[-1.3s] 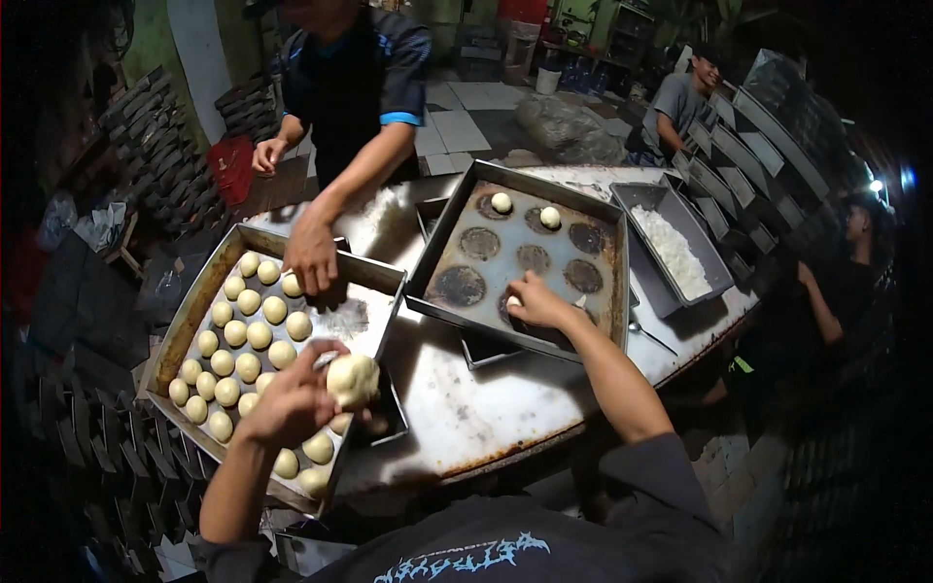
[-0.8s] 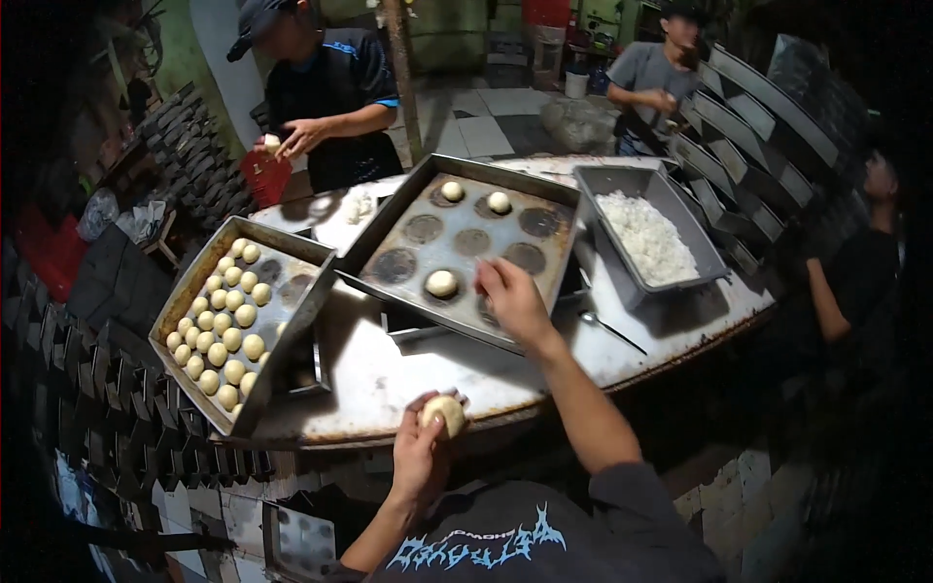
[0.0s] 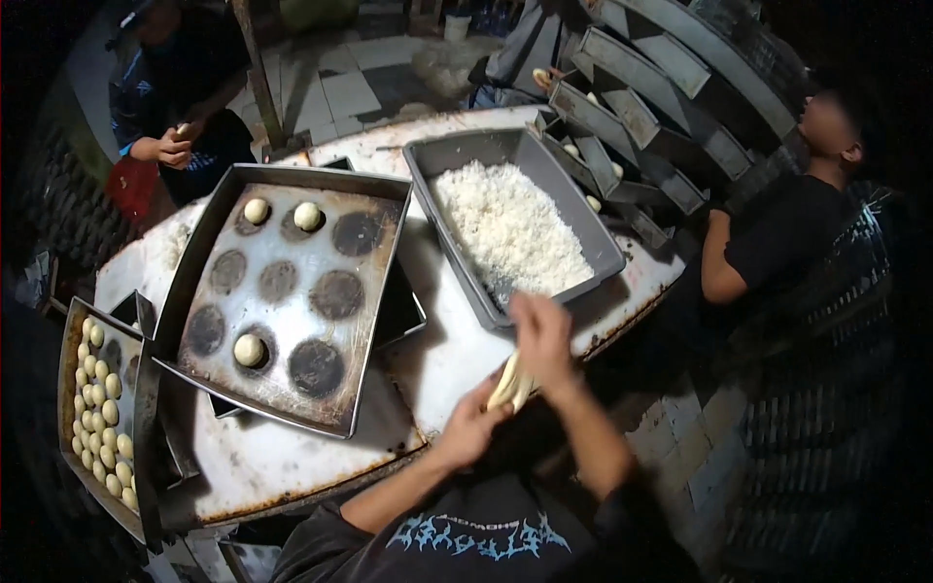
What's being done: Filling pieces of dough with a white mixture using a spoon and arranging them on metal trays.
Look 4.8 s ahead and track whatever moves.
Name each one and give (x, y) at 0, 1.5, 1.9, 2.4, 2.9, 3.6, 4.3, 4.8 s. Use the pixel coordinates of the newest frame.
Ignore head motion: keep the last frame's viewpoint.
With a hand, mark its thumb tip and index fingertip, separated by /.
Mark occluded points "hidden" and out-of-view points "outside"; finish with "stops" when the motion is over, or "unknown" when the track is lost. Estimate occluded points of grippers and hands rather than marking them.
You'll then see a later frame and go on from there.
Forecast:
metal spoon: hidden (516, 337) (490, 341) stops
dough ball: (512, 383) (455, 254) (435, 506) (309, 563) (236, 479) (263, 428) (303, 360) (312, 367)
dough ball: hidden hidden hidden hidden hidden (158, 413) (134, 498) (389, 506)
left hand: (507, 411)/(506, 376) (457, 252)/(444, 246) (449, 496)/(426, 476) (310, 548)/(302, 531) (247, 479)/(213, 452) (162, 427)/(162, 404) (128, 509)/(122, 473) (392, 530)/(389, 488)
right hand: (517, 310)/(511, 303) (550, 344)/(541, 328) (436, 492)/(428, 482) (320, 552)/(316, 542) (257, 460)/(252, 454) (289, 436)/(291, 437) (311, 374)/(308, 346) (385, 396)/(376, 387)

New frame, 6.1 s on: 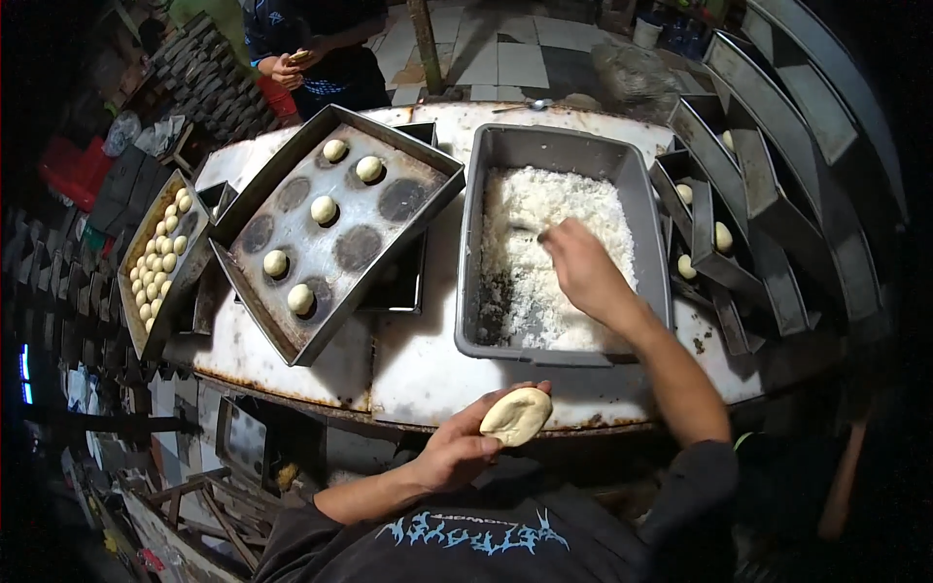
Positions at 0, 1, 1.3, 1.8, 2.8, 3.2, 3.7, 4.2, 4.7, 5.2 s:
metal spoon: (536, 235) (538, 289) (566, 285) (532, 329) (445, 365) (453, 367) stops
dough ball: (516, 417) (508, 314) (465, 318) (460, 329) (353, 365) (259, 469) (264, 346) (260, 301) (259, 255) (262, 210)
dough ball: (179, 243) (179, 243) (179, 243) (179, 243) (179, 243) (179, 243) (179, 243) (179, 243) (204, 235) (159, 346)
left hand: (504, 437)/(527, 388) (484, 334)/(506, 316) (441, 320)/(470, 300) (441, 336)/(457, 306) (367, 369)/(355, 349) (264, 470)/(258, 451) (272, 358)/(262, 331) (157, 305)/(159, 289) (202, 243)/(206, 225) (144, 347)/(165, 323)
right hand: (555, 261)/(553, 259) (569, 314)/(559, 291) (593, 306)/(584, 297) (554, 324)/(553, 322) (448, 393)/(447, 373) (268, 483)/(260, 475) (285, 357)/(291, 351) (272, 329)/(275, 328) (281, 365)/(286, 359) (259, 225)/(266, 211)

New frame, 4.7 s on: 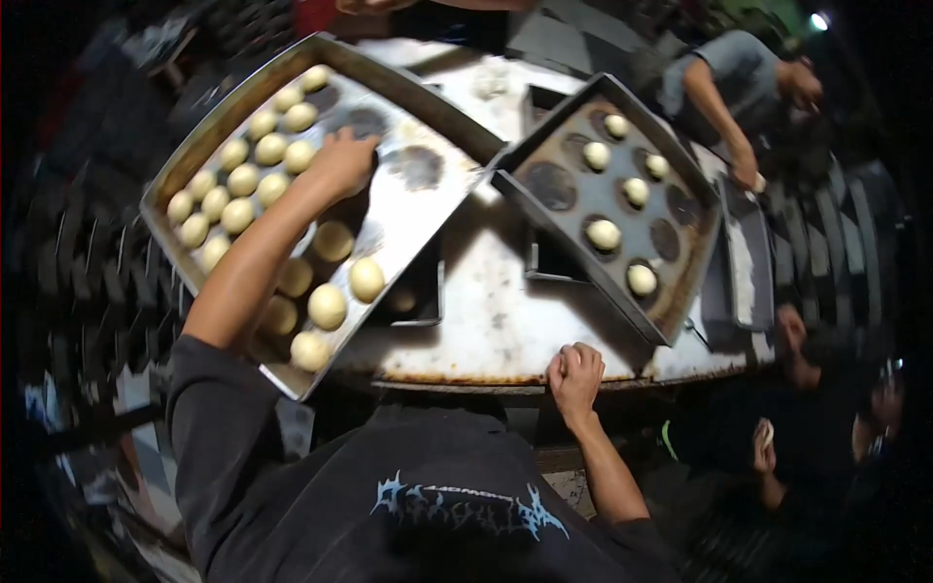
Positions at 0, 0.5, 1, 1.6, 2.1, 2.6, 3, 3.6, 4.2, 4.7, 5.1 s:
metal spoon: (697, 334) (697, 334) (697, 334) (684, 369) (724, 262) (733, 312) (773, 290) (731, 304) hidden hidden hidden
dough ball: (565, 220) (572, 163) (556, 176) stops
dough ball: (360, 154) (485, 380) (634, 428) (674, 405) (702, 385) (725, 371) (761, 297) (759, 288) (602, 497) (553, 458) (516, 336)
left hand: (365, 166)/(372, 139) (475, 397)/(478, 330) (620, 447)/(627, 409) (677, 418)/(676, 398) (702, 381)/(699, 377) (729, 382)/(718, 361) (761, 300)/(756, 291) (764, 293)/(760, 276) (591, 492)/(589, 476) (558, 459)/(550, 436) (539, 368)/(506, 310)
right hand: (553, 352)/(561, 344) (566, 181)/(565, 164) (686, 337)/(668, 328) (697, 369)/(697, 360) (730, 271)/(728, 268) (740, 314)/(738, 311) (774, 306)/(773, 297) (740, 302)/(737, 301) (619, 506)/(621, 504) (575, 455)/(574, 450) (522, 311)/(513, 309)

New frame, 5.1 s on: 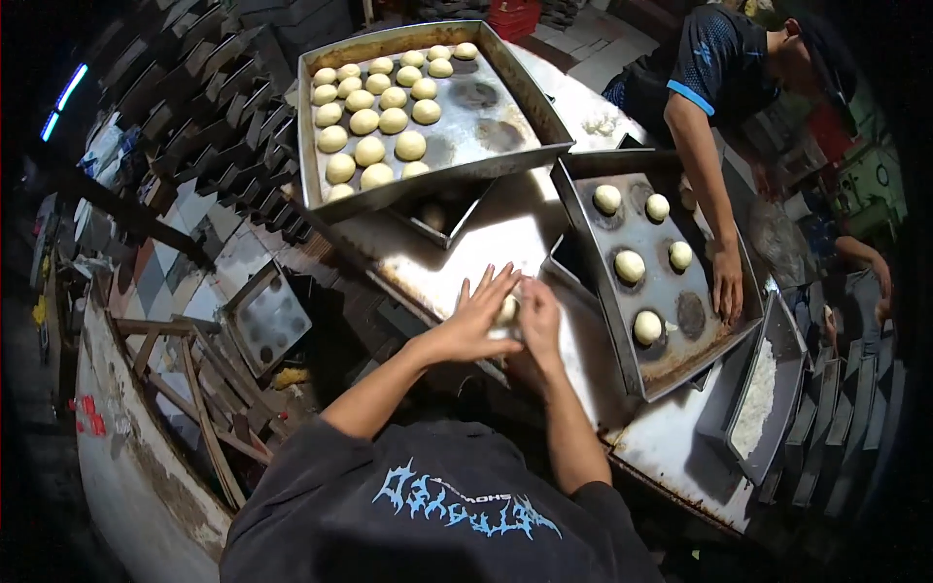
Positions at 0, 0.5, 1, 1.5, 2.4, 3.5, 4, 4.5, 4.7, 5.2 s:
square metal baking tray: (268, 319) (268, 319) (268, 319) (268, 319) (268, 319) (270, 325) (248, 334) (232, 316) (292, 268) (690, 265)
dough ball: (506, 309) (547, 320) (593, 331) (643, 344) (707, 319) hidden hidden hidden (631, 512) hidden
left hand: (509, 348)/(508, 275) (380, 165)/(398, 137) (404, 155)/(425, 140) (577, 337)/(598, 334) (687, 337)/(699, 306) (304, 359)/(311, 360) (279, 358)/(281, 357) (210, 423)/(222, 416) (235, 413)/(250, 410) (571, 172)/(570, 177)
right hand: (523, 293)/(518, 291) (500, 329)/(502, 326) (533, 344)/(540, 342) (615, 381)/(645, 361) (731, 385)/(734, 373) (368, 394)/(390, 398) (358, 403)/(382, 403) (386, 498)/(400, 459) outside/(483, 491) (726, 402)/(724, 389)

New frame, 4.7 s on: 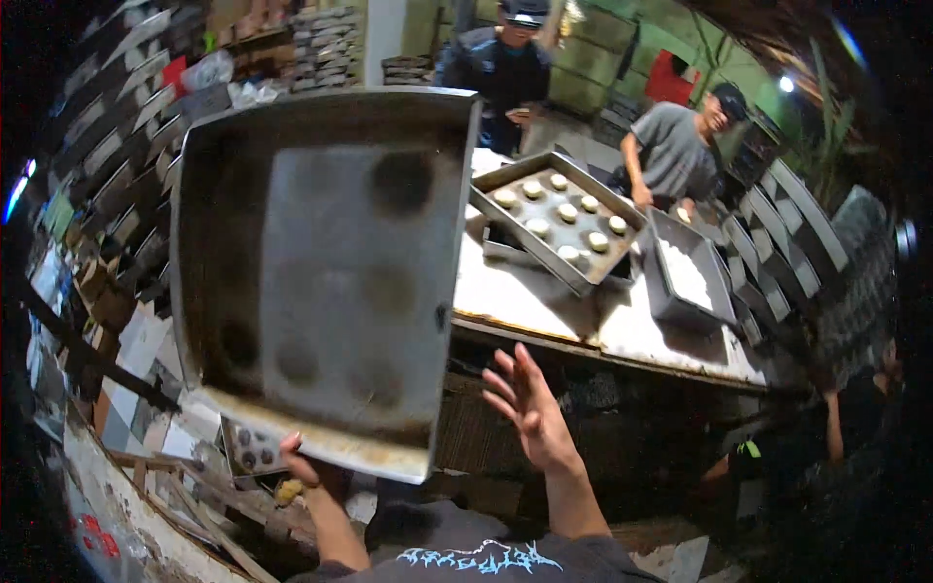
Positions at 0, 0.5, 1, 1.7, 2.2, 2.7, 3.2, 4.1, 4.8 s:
square metal baking tray: (324, 277) (568, 197) stops
dough ball: (371, 202) (371, 202) (371, 202) (375, 221) (347, 219) (532, 313) (654, 402) (660, 357) (673, 335)
left hand: (282, 432)/(297, 429) (480, 177)/(480, 183) (498, 161)/(490, 165) (375, 218)/(380, 210) (320, 197)/(342, 207) (541, 319)/(539, 301) (652, 402)/(659, 395) (665, 356)/(665, 353) (675, 336)/(666, 331)
right hand: (546, 409)/(527, 344) (647, 258)/(642, 257) (638, 246)/(662, 277) (619, 322)/(617, 319) (530, 228)/(534, 225) (610, 459)/(626, 459) (725, 359)/(718, 361) (685, 307)/(685, 305) (689, 307)/(683, 305)

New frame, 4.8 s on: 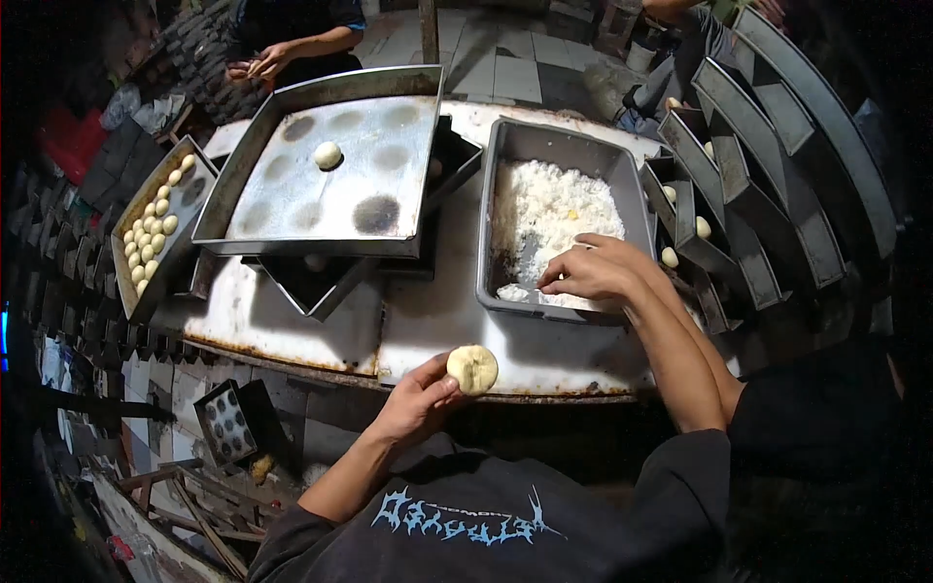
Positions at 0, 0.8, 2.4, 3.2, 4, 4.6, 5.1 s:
metal spoon: (535, 289) (521, 306) (453, 323) (453, 323) (453, 323) (509, 278) (553, 241)
dough ball: (471, 369) (465, 241) hidden (255, 348) (247, 217) stops
dough ball: (171, 224) (171, 224) (171, 224) (180, 229) (240, 339) (341, 455) (464, 413)
left hand: (458, 382)/(466, 357) (459, 239)/(460, 226) (189, 319)/(187, 279) (180, 228)/(186, 220) (219, 368)/(230, 344) (345, 461)/(346, 436) (458, 419)/(467, 404)
right hand: (551, 291)/(544, 285) (527, 347)/(527, 325) (248, 333)/(249, 328) (244, 342)/(256, 334) (184, 346)/(184, 318) (428, 377)/(428, 372) (566, 247)/(569, 247)

